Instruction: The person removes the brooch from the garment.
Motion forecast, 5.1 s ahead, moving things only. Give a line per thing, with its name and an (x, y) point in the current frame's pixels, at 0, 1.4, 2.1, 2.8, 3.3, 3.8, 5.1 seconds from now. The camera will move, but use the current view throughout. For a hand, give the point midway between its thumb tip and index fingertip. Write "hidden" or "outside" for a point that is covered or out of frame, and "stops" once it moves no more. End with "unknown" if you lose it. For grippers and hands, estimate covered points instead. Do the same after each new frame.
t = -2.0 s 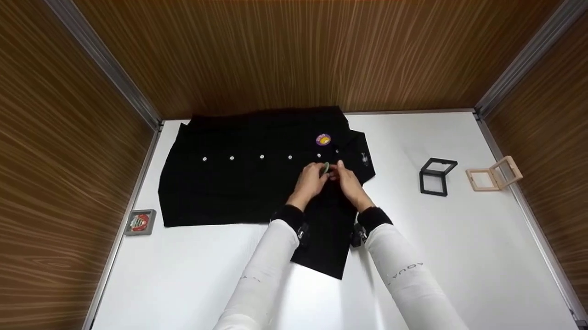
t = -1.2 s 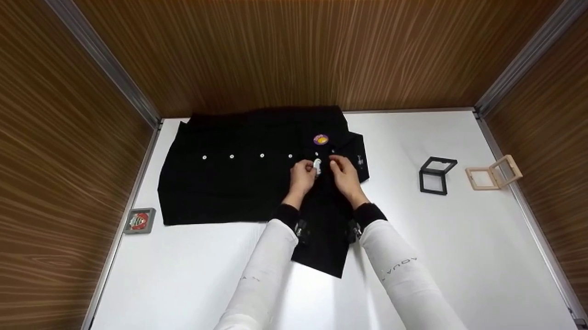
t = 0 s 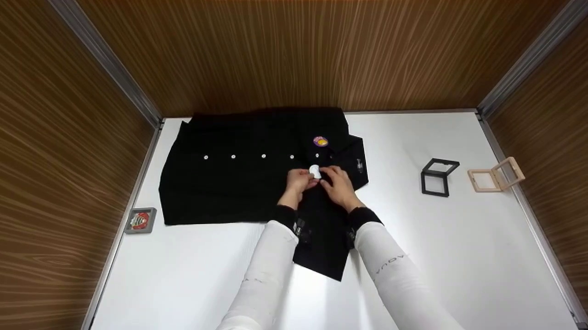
round green brooch: (314, 171) (315, 172) (314, 172) (315, 172) (316, 170) (317, 166) (301, 176)
left hand: (319, 172) (319, 174) (319, 173) (318, 173) (319, 170) (323, 164) (303, 170)
right hand: (326, 172) (325, 174) (325, 174) (329, 174) (331, 178) (331, 179) (336, 179)

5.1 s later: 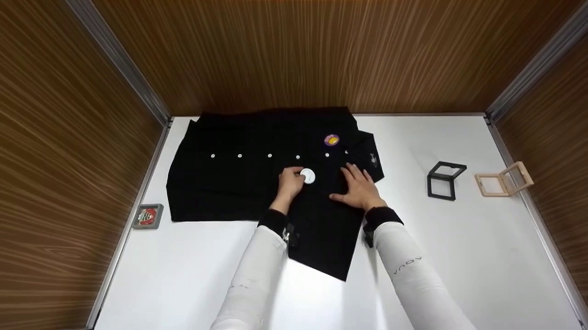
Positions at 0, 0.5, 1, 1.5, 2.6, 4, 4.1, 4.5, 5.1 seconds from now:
round green brooch: (307, 176) (315, 173) (317, 172) (317, 173) (318, 178) (323, 183) stops
left hand: (309, 170) (315, 168) (317, 168) (316, 170) (317, 175) (322, 178) stops
right hand: (341, 180) (342, 180) (342, 177) (339, 177) (329, 179) (333, 183) stops

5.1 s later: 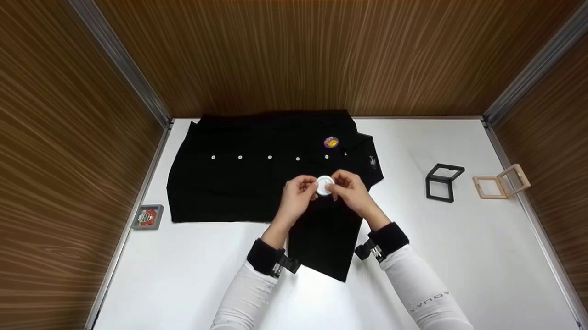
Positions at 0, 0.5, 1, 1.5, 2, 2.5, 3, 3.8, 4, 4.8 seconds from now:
round green brooch: (324, 185) (323, 184) (324, 188) (332, 193) (377, 190) (416, 186) (441, 186) stops
left hand: (323, 180) (323, 178) (323, 183) (325, 187) (309, 195) (302, 201) (302, 202) unknown
right hand: (333, 184) (333, 184) (335, 185) (344, 187) (389, 185) (426, 182) (452, 183) (452, 183) (452, 184) (457, 185)

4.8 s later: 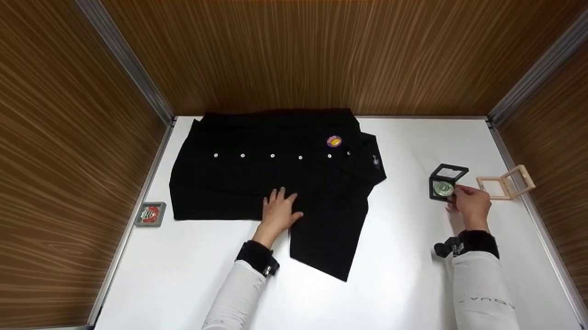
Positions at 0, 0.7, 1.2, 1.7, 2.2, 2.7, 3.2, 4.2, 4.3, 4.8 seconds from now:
right hand: (460, 186) (477, 168) (453, 162) (451, 172) (447, 186) (444, 189) (447, 189) (450, 181) (440, 179) (369, 184)

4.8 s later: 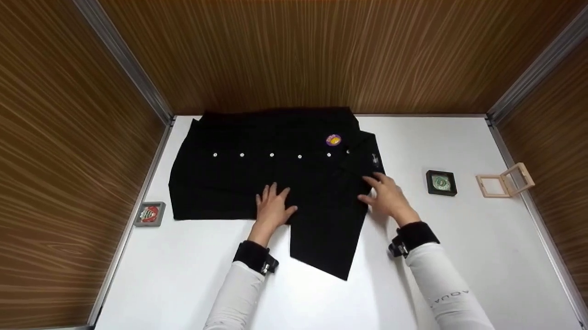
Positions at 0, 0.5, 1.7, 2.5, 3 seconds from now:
right hand: (368, 183) (363, 188) (372, 196) (368, 173) (361, 152)

